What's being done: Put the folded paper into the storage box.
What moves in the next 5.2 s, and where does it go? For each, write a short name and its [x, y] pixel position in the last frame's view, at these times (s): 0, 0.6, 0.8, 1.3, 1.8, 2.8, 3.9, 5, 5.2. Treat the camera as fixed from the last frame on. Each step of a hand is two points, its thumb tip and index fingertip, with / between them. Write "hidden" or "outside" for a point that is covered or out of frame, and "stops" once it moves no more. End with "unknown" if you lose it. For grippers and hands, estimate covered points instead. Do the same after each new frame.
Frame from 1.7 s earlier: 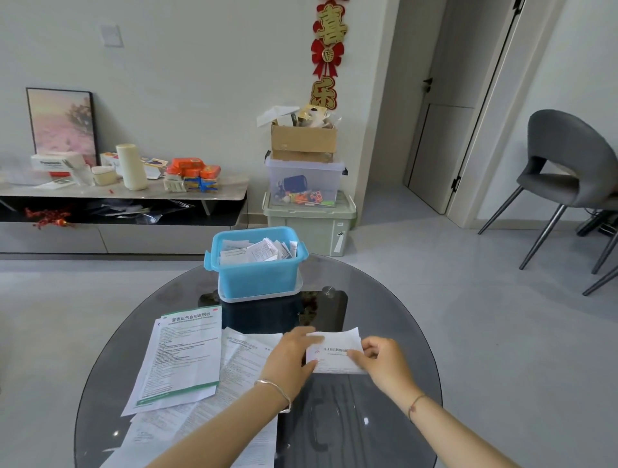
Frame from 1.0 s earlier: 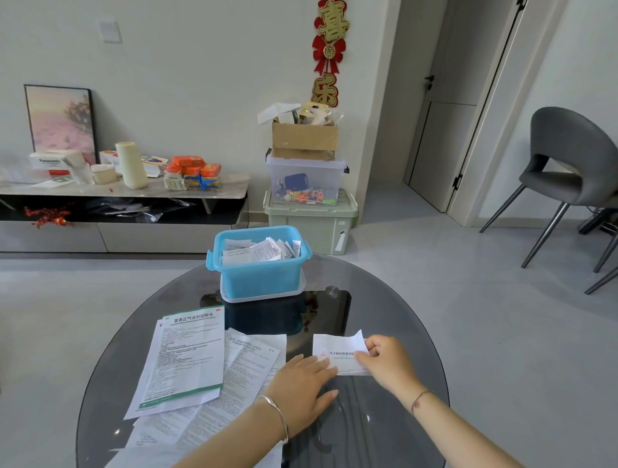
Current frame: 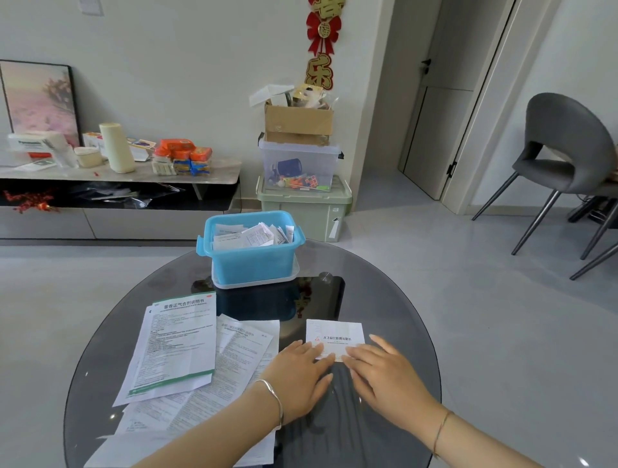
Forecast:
white leaflet with barcode: [335, 339] [335, 340] [335, 340] [328, 337] [332, 355] [330, 358] [327, 359] [345, 364] [344, 358]
left hand: [332, 369]/[336, 345] [339, 375]/[338, 352] [329, 376]/[323, 355] [319, 373]/[314, 343] [300, 399]/[303, 390] [321, 360]/[323, 339] [320, 383]/[307, 376] [333, 368]/[332, 361] [335, 359]/[330, 351]
right hand: [351, 369]/[341, 366] [352, 362]/[342, 370] [351, 359]/[347, 368] [367, 383]/[351, 371] [340, 376]/[335, 379] [344, 359]/[356, 351] [334, 385]/[342, 371] [352, 369]/[352, 368] [350, 365]/[357, 366]

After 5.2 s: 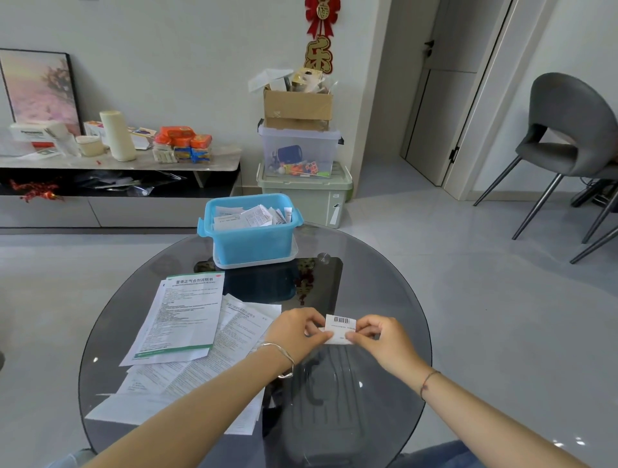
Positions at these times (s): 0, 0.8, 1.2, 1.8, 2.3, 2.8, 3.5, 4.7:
white leaflet with barcode: [340, 329] [334, 333] [333, 333] [342, 329] [286, 265] [242, 219] stops
leaflet with green stripes: [184, 314] [184, 314] [184, 314] [184, 314] [184, 314] [184, 314] [184, 314] [217, 299]
left hand: [331, 330]/[327, 324] [336, 355]/[330, 336] [338, 367]/[334, 336] [327, 333]/[324, 332] [281, 253]/[280, 253] [227, 241]/[219, 215] [202, 277]/[183, 251] [208, 273]/[202, 267]
right hand: [345, 336]/[352, 337] [342, 333]/[344, 328] [346, 352]/[341, 348] [348, 343]/[344, 334] [296, 259]/[298, 256] [251, 215]/[252, 214] [252, 241]/[253, 236] [257, 284]/[254, 285]

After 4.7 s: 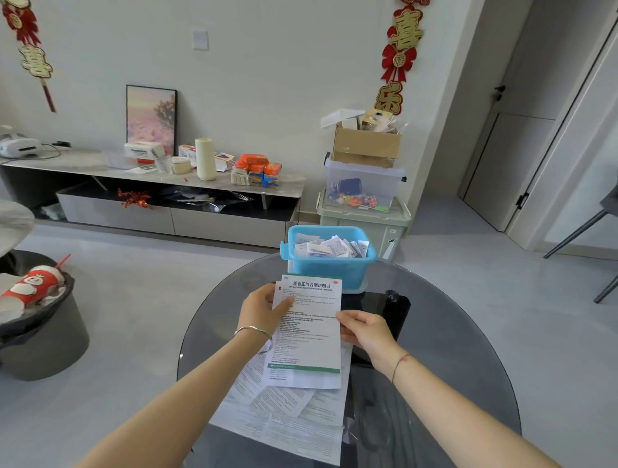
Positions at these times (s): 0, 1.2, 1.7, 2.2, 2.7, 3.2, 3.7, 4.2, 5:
leaflet with green stripes: [308, 324] [429, 305] [424, 384] [426, 363] [424, 365] [420, 364] [423, 362] [422, 366] [420, 367]
white leaflet with dark blue logos: [303, 380] [405, 347] stops
left hand: [293, 296]/[287, 290] [400, 306]/[386, 278] [393, 384]/[400, 364] [398, 365]/[382, 354] [422, 411]/[412, 368] [416, 412]/[410, 369] [422, 424]/[410, 376] [412, 411]/[398, 378] [397, 396]/[382, 373]
right hand: [337, 314]/[333, 315] [453, 293]/[442, 295] [457, 402]/[418, 384] [432, 366]/[430, 362] [428, 366]/[428, 364] [425, 362]/[428, 368] [429, 387]/[415, 385] [436, 413]/[423, 407] [414, 385]/[414, 378]

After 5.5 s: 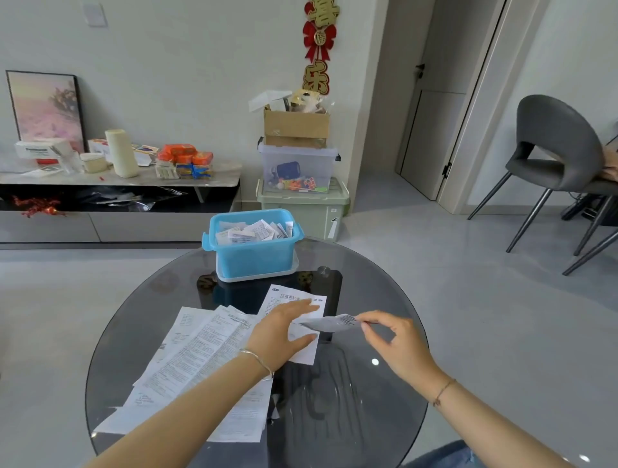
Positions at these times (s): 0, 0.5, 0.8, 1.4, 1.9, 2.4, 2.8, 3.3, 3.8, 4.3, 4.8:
leaflet with green stripes: [330, 323] [338, 360] [340, 346] [338, 345] [339, 342] [338, 343] [337, 345] [335, 343] [338, 346] [338, 328] [337, 355]
left hand: [315, 331]/[317, 300] [307, 394]/[316, 377] [326, 348]/[316, 341] [328, 341]/[310, 350] [344, 376]/[345, 345] [346, 390]/[346, 350] [327, 385]/[327, 351] [327, 385]/[327, 353] [318, 376]/[319, 353] [326, 334]/[316, 304] [324, 359]/[331, 353]
right hand: [364, 325]/[354, 322] [360, 375]/[351, 372] [349, 358]/[355, 360] [352, 344]/[361, 356] [353, 343]/[363, 356] [353, 369]/[346, 365] [361, 364]/[354, 368] [341, 369]/[334, 356] [350, 361]/[355, 361] [356, 331]/[347, 333] [358, 366]/[344, 359]

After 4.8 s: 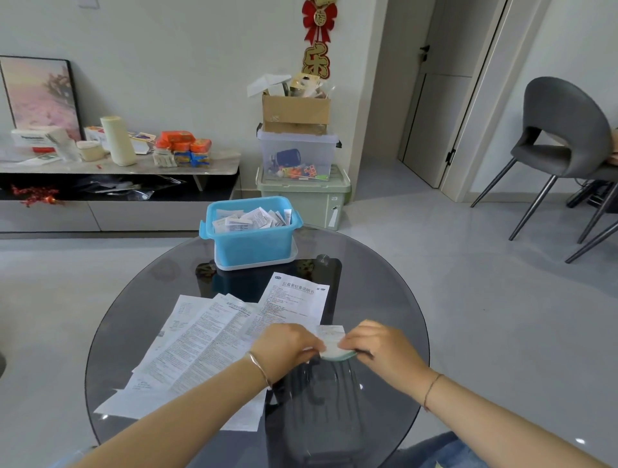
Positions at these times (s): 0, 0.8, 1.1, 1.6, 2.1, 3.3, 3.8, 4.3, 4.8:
leaflet with green stripes: [334, 344] [329, 332] [330, 332] [330, 332] [333, 334] [267, 218] [244, 221] [248, 220] [243, 222]
left hand: [321, 347]/[327, 342] [323, 329]/[322, 311] [326, 349]/[322, 337] [327, 350]/[322, 334] [327, 349]/[321, 337] [240, 236]/[231, 215] [232, 231]/[229, 218] [240, 230]/[238, 217] [285, 286]/[277, 254]
right hand: [355, 354]/[341, 347] [339, 329]/[344, 332] [338, 329]/[343, 330] [342, 357]/[335, 348] [348, 350]/[340, 342] [281, 216]/[279, 214] [255, 216]/[251, 216] [249, 213]/[245, 213] [303, 286]/[317, 271]

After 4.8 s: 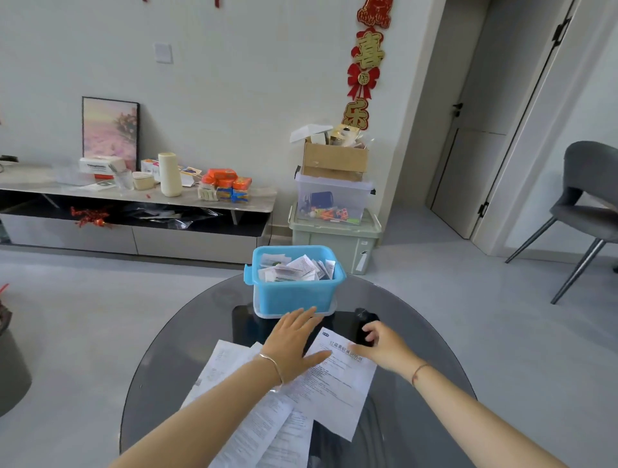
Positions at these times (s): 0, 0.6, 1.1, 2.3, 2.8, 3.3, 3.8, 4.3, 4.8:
white leaflet with dark blue logos: [333, 382] [371, 368] [394, 416] [395, 392] [394, 393] [396, 393] [399, 396] [400, 397] [390, 390]
left hand: [331, 347]/[323, 309] [350, 331]/[346, 333] [353, 408]/[360, 401] [388, 436]/[392, 398] [389, 451]/[393, 404] [395, 457]/[393, 405] outside/[406, 412] outside/[387, 407] [374, 439]/[337, 409]
right hand: [346, 347]/[360, 330] [388, 359]/[381, 350] [424, 428]/[397, 414] [406, 398]/[410, 402] [410, 396]/[418, 384] [400, 425]/[394, 421] [433, 429]/[427, 423] [425, 424]/[407, 421] [416, 431]/[419, 429]

